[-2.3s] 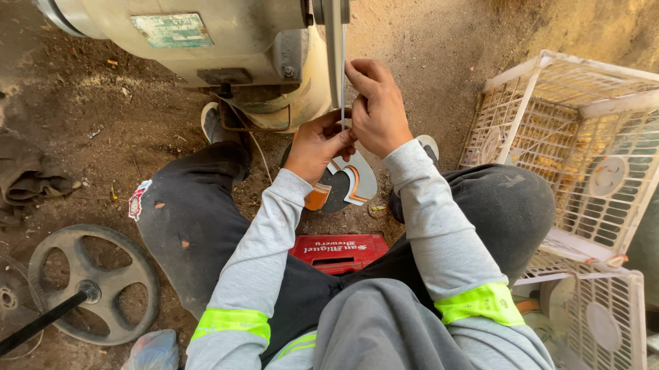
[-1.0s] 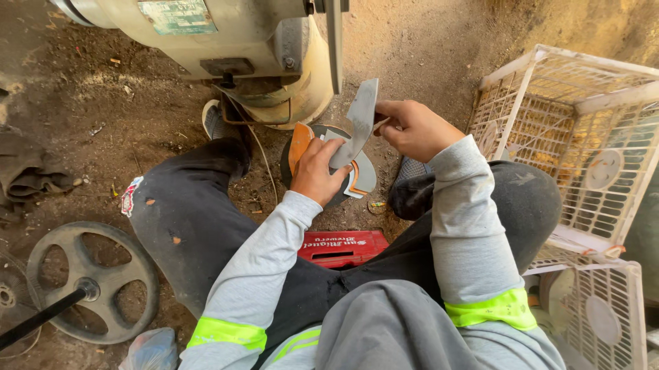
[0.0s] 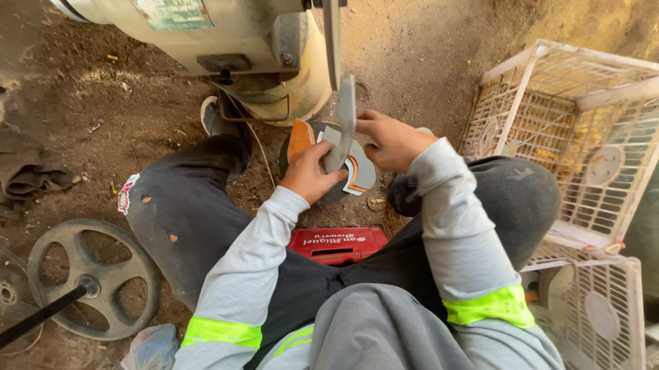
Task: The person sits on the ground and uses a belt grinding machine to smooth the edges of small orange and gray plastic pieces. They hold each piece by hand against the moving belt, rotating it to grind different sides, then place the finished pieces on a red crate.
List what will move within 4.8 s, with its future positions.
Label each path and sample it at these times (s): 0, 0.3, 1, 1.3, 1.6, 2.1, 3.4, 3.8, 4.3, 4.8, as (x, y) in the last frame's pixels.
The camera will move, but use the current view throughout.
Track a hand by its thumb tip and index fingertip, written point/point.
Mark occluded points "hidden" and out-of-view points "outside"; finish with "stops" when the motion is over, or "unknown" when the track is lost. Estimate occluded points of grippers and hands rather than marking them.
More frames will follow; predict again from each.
light gray curved plastic piece: (346, 125) (358, 133) (351, 149) stops
orange curved plastic piece: (297, 147) (297, 147) (297, 147) (296, 151) (291, 154) (358, 124) (347, 95) (359, 94) (346, 78) (364, 100)
left hand: (349, 175)/(340, 151) (356, 175)/(343, 154) (307, 133)/(283, 113) (318, 145)/(287, 114) (304, 135)/(271, 107) (354, 168)/(348, 152) (360, 147)/(357, 139) (356, 154)/(350, 140) (351, 130)/(354, 136) (357, 155)/(350, 136)
right hand: (365, 146)/(346, 118) (376, 141)/(359, 122) (364, 151)/(363, 137) (360, 146)/(362, 129) (338, 162)/(341, 135) (379, 91)/(372, 85) (366, 88)/(347, 63) (378, 93)/(363, 80) (362, 87)/(345, 54) (379, 92)/(365, 84)

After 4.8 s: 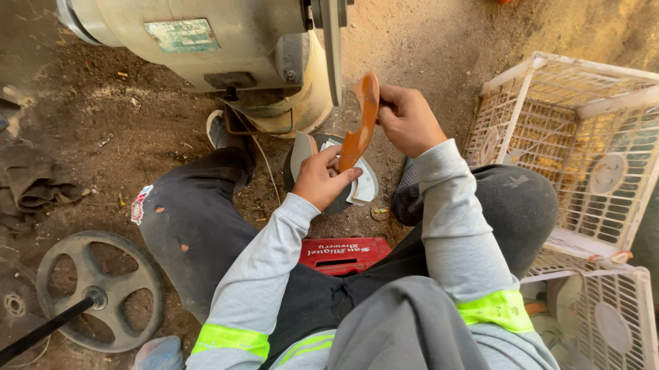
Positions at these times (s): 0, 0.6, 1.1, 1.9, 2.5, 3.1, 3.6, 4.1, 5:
orange curved plastic piece: (364, 125) (347, 118) (361, 129) (349, 106) (368, 140) (349, 131) (353, 125) (350, 111) (364, 124)
left hand: (361, 172)/(354, 153) (353, 166)/(358, 166) (356, 178)/(353, 164) (357, 151)/(360, 153) (356, 189)/(349, 172) (353, 185)/(357, 178) (360, 174)/(361, 162) (355, 160)/(357, 161) (375, 178)/(359, 148)
right hand: (382, 111)/(368, 103) (360, 128)/(349, 87) (375, 123)/(364, 111) (365, 114)/(349, 72) (393, 134)/(377, 127) (365, 140)/(351, 109) (368, 126)/(356, 99) (370, 121)/(350, 81) (390, 92)/(375, 90)

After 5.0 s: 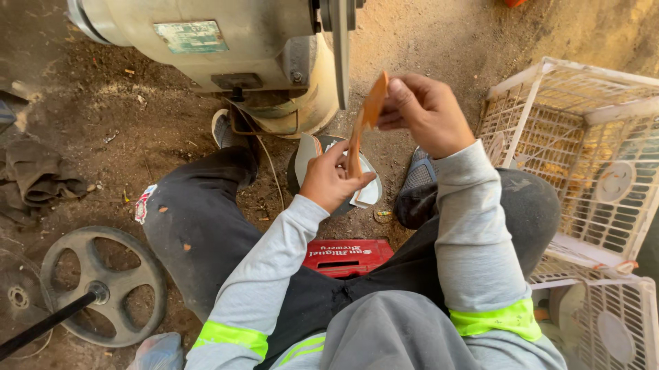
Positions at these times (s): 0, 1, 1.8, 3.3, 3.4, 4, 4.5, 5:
orange curved plastic piece: (361, 123) (347, 128) (344, 133) (341, 111) (342, 138) (374, 136) (342, 104) (357, 122)
left hand: (374, 177)/(357, 147) (365, 177)/(342, 144) (351, 180)/(335, 152) (362, 167)/(353, 148) (361, 187)/(342, 160) (365, 182)/(353, 147) (352, 157)/(354, 138) (354, 169)/(349, 142)
right hand: (388, 91)/(373, 89) (377, 115)/(357, 103) (381, 134)/(362, 130) (366, 115)/(343, 88) (369, 136)/(347, 120) (375, 113)/(377, 106) (366, 112)/(344, 81) (378, 118)/(361, 104)

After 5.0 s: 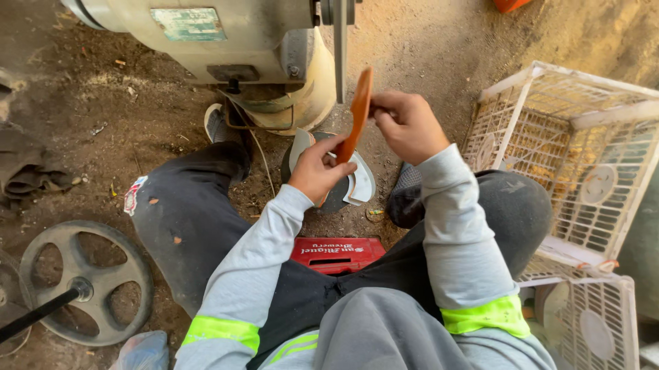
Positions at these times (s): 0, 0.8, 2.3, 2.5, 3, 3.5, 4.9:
orange curved plastic piece: (359, 119) (363, 143) (378, 149) (361, 126) (345, 98) (349, 121) (352, 119)
left hand: (354, 166)/(350, 139) (342, 182)/(339, 155) (360, 192)/(345, 145) (364, 175)/(350, 141) (350, 140)/(357, 131) (357, 168)/(349, 147) (362, 165)/(353, 143)
right hand: (382, 115)/(364, 101) (382, 145)/(366, 136) (386, 145)/(380, 131) (397, 88)/(376, 97) (365, 102)/(345, 69) (376, 113)/(358, 103) (380, 111)/(364, 100)

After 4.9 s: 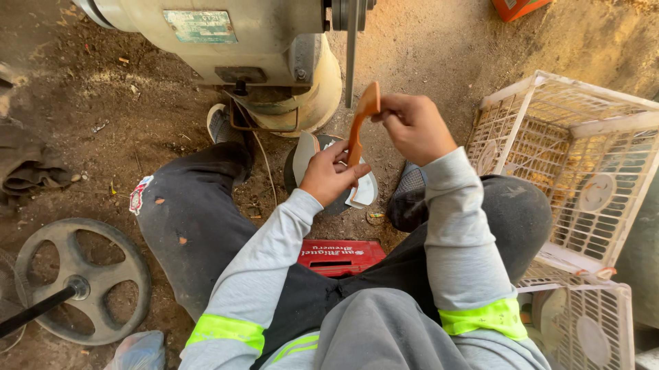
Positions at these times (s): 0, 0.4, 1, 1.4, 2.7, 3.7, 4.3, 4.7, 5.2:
orange curved plastic piece: (358, 121) (351, 131) (356, 110) (350, 130) (384, 116) (352, 122) (357, 95) (351, 114) (368, 116)
left hand: (366, 167)/(358, 146) (354, 162)/(361, 158) (363, 140)/(368, 130) (356, 168)/(359, 159) (371, 174)/(345, 135) (360, 175)/(359, 152) (360, 144)/(364, 126) (354, 168)/(359, 149) (361, 166)/(356, 140)
right hand: (387, 114)/(371, 103) (372, 122)/(354, 97) (377, 99)/(360, 73) (369, 128)/(350, 112) (384, 132)/(392, 117) (376, 127)/(355, 109) (375, 95)/(358, 69) (370, 123)/(355, 95) (386, 107)/(373, 92)

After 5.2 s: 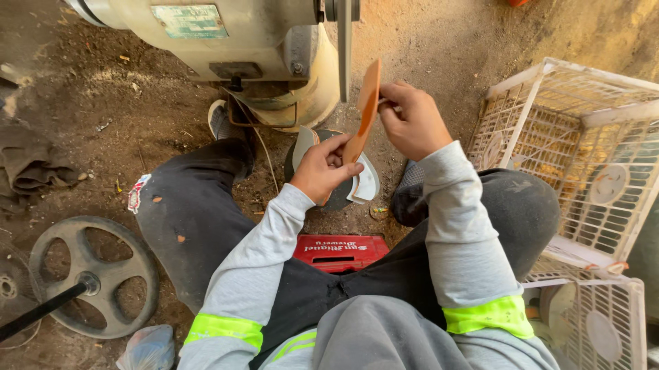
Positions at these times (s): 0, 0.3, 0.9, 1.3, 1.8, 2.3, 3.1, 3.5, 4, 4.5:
orange curved plastic piece: (367, 116) (355, 79) (365, 148) (374, 118) (352, 112) (364, 149) (354, 163) stops
darker gray curved plastic piece: (301, 149) (301, 149) (301, 149) (301, 149) (301, 149) (301, 149) (299, 167) (295, 157) (318, 188) (365, 136)
left hand: (361, 167)/(356, 140) (362, 134)/(365, 119) (346, 188)/(340, 162) (370, 170)/(362, 142) (345, 170)/(352, 154) (342, 193)/(336, 164) (315, 167)/(305, 146) (298, 153)/(288, 135) (317, 152)/(313, 141) (355, 184)/(366, 172)
right hand: (384, 108)/(371, 93) (373, 89)/(358, 49) (388, 154)/(368, 137) (392, 113)/(379, 99) (358, 138)/(355, 91) (381, 168)/(369, 147) (371, 158)/(370, 140) (307, 203)/(308, 179) (364, 162)/(356, 156) (381, 104)/(379, 94)

